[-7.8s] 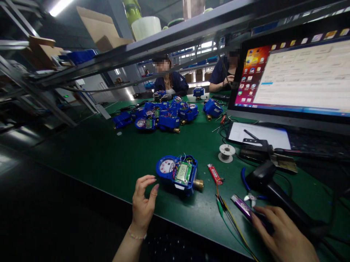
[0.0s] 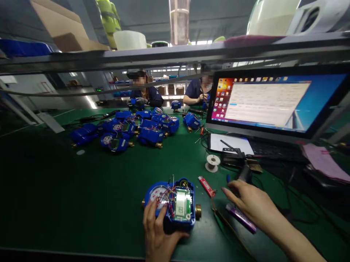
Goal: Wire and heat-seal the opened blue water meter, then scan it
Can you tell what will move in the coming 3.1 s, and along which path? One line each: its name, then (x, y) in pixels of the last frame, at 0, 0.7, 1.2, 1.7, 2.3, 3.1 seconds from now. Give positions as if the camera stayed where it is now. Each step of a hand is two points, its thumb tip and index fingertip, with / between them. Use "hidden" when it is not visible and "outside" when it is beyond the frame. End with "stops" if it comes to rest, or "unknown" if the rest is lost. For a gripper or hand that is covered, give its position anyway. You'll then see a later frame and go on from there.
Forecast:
opened blue water meter: (172, 205) (182, 203) (184, 200) stops
multicolored test cable with connector: (220, 218) (222, 199) outside (200, 259) (196, 239) (197, 235)
left hand: (184, 226)/(163, 207) (191, 227)/(172, 200) (198, 244)/(203, 241) (192, 233)/(194, 236) (184, 222)/(191, 222) (184, 222)/(191, 220)
right hand: (223, 188)/(225, 189) (223, 208)/(221, 212) outside outside (213, 235)/(201, 223) (214, 237)/(201, 225)

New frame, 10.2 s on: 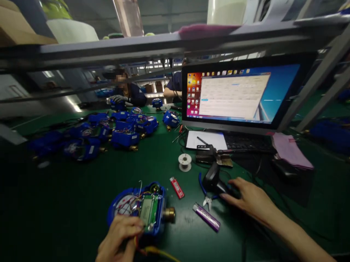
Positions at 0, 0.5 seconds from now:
black barcode scanner: (220, 183) (212, 210)
right hand: (230, 188)/(230, 182) (227, 229)/(215, 223)

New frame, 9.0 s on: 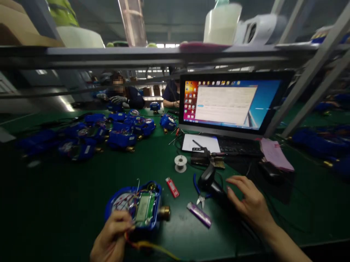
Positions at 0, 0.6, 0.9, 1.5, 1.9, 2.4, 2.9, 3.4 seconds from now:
purple lighter: (200, 215) (190, 208) (184, 235) (178, 257) (178, 260) (177, 257) stops
multicolored test cable with connector: (142, 245) outside outside outside outside outside stops
left hand: (128, 229)/(129, 233) outside outside outside outside outside outside outside
right hand: (231, 188)/(228, 183) (194, 212)/(191, 214) (177, 236)/(172, 239) (171, 236)/outside (170, 240)/outside (168, 233)/outside (168, 236)/outside (167, 233)/outside

